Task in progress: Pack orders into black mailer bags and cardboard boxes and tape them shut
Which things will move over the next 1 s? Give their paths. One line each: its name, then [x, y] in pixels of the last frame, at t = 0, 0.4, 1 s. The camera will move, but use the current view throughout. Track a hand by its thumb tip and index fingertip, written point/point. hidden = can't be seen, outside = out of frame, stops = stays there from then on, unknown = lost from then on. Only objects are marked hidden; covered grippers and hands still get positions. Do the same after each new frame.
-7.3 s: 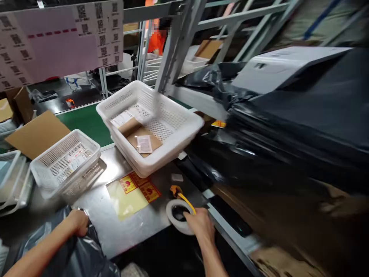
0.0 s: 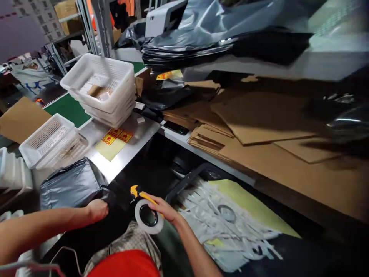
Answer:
black mailer bag: [74, 189] [77, 183] [83, 183]
tape roll with yellow dispenser: [148, 212] [151, 214] [136, 184]
left hand: [109, 219]/[108, 219] [117, 193]/[117, 193] [104, 167]/[109, 166]
right hand: [148, 205]/[140, 194] [151, 204]/[142, 193] [138, 178]/[132, 170]

